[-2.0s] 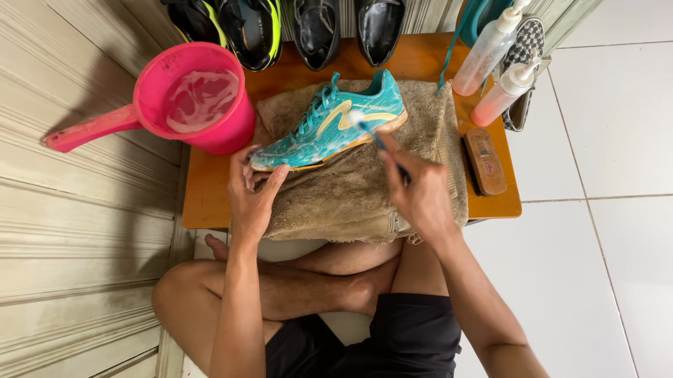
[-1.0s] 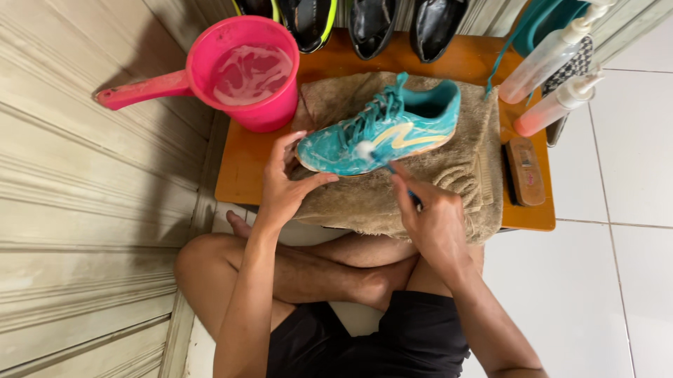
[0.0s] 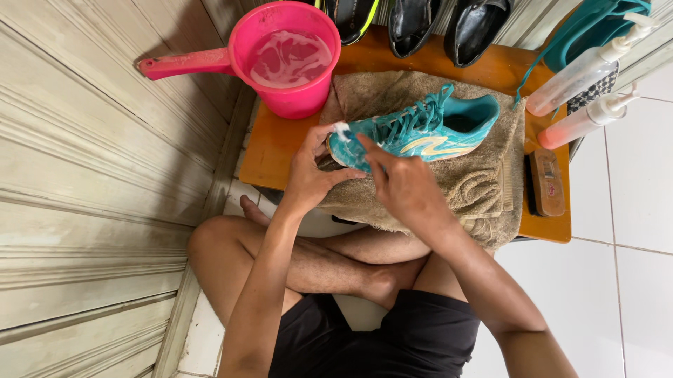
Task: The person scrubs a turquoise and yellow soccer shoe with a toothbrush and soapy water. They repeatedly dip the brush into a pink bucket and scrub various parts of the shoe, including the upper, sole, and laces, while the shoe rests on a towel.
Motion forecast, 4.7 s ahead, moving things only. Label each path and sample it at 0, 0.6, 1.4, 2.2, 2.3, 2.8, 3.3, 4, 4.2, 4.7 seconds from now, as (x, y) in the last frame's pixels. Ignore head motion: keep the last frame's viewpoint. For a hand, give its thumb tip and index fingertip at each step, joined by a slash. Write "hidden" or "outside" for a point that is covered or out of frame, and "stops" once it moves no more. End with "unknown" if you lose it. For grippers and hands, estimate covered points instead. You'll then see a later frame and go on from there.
turquoise and yellow soccer shoe: (413, 131) (415, 129) (414, 133) (412, 132) (415, 131) (418, 132) (406, 134) (429, 151) (429, 151) (430, 132)
blue toothbrush: (359, 146) (360, 143) (398, 167) (447, 177) (461, 179) (510, 158) (510, 160) (502, 165) (495, 164) (480, 164)
left hand: (366, 178)/(341, 126) (365, 177)/(338, 124) (367, 178)/(344, 121) (370, 175)/(345, 119) (373, 172)/(345, 116) (489, 145)/(480, 122) (490, 143)/(482, 116) (408, 221)/(407, 206) (389, 215)/(396, 206) (356, 151)/(364, 132)
right hand: (372, 161)/(359, 143) (380, 152)/(370, 150) (405, 185)/(396, 174) (457, 191)/(446, 176) (467, 197)/(460, 190) (510, 174)/(510, 154) (512, 177)/(510, 158) (502, 183)/(499, 165) (497, 182)/(495, 165) (485, 182)/(473, 171)

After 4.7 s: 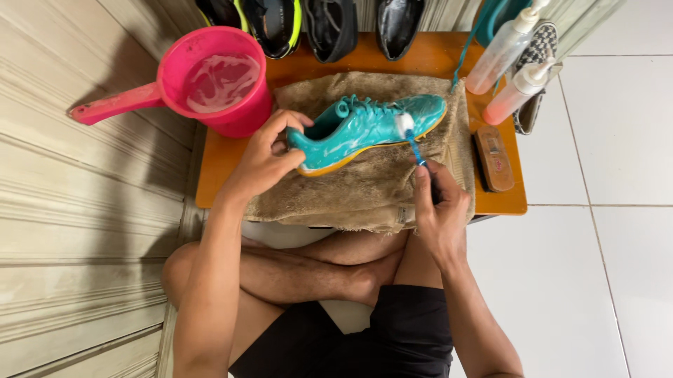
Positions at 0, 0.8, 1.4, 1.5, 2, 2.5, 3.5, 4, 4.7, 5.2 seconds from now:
turquoise and yellow soccer shoe: (366, 129) (356, 111) (357, 111) (357, 110) (355, 109) (358, 112) (352, 108) (352, 110) (354, 113) (350, 130)
blue toothbrush: (416, 152) (341, 168) (309, 155) (309, 167) (343, 161) (358, 140) (373, 142) (404, 115) (422, 111) (432, 140)
left hand: (299, 159)/(302, 140) (286, 143)/(290, 119) (275, 135)/(294, 121) (277, 134)/(293, 122) (294, 144)/(291, 121) (292, 140)/(292, 114) (293, 134)/(290, 107) (296, 144)/(293, 108) (300, 154)/(293, 129) (296, 157)/(295, 137)
right hand: (425, 170)/(412, 160) (350, 182)/(341, 168) (320, 163)/(320, 152) (317, 176)/(317, 167) (354, 177)/(349, 166) (366, 149)/(363, 141) (377, 155)/(373, 147) (410, 131)/(410, 123) (425, 126)/(425, 120) (437, 151)/(434, 144)

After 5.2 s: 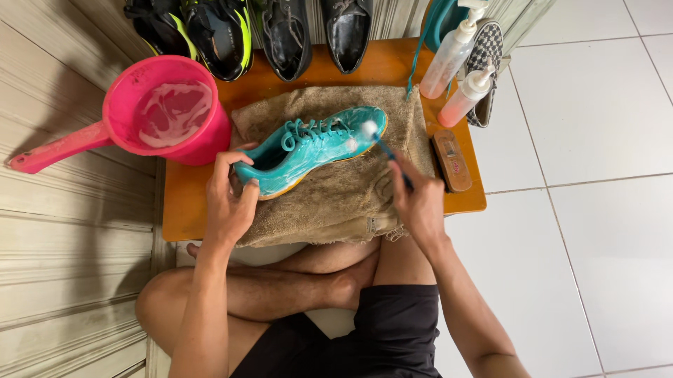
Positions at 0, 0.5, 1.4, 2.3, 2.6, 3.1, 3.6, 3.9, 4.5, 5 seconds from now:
turquoise and yellow soccer shoe: (309, 148) (301, 140) (296, 133) (312, 154) (312, 154) (312, 154) (312, 154) (312, 154) (308, 143) (302, 145)
blue toothbrush: (388, 152) (377, 142) (357, 151) (388, 118) (284, 98) (184, 97) (178, 101) (209, 82) (391, 138) (388, 141)
left hand: (257, 184)/(252, 164) (243, 160)/(236, 135) (236, 157)/(230, 137) (283, 217)/(245, 173) (247, 244)/(233, 222) (143, 115)/(140, 118) (162, 123)/(149, 114) (206, 169)/(202, 166) (291, 171)/(283, 170) (278, 158)/(272, 161)
right hand: (394, 163)/(391, 155) (388, 152)/(377, 174) (361, 166)/(360, 151) (400, 132)/(401, 128) (295, 109)/(295, 105) (179, 102)/(187, 93) (177, 105)/(190, 104) (230, 89)/(235, 94) (398, 152)/(396, 142) (393, 153)/(386, 146)

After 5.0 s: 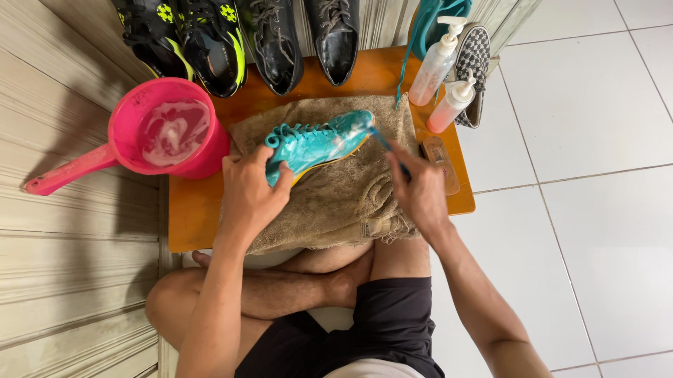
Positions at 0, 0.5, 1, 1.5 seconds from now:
blue toothbrush: (386, 145) (375, 143) (380, 142) (359, 157)
left hand: (284, 165)/(278, 168) (272, 155)/(265, 158) (286, 166)/(281, 169) (278, 151)/(276, 158)
right hand: (391, 156)/(384, 149) (384, 162)/(378, 155) (386, 155)/(383, 150) (364, 168)/(359, 157)

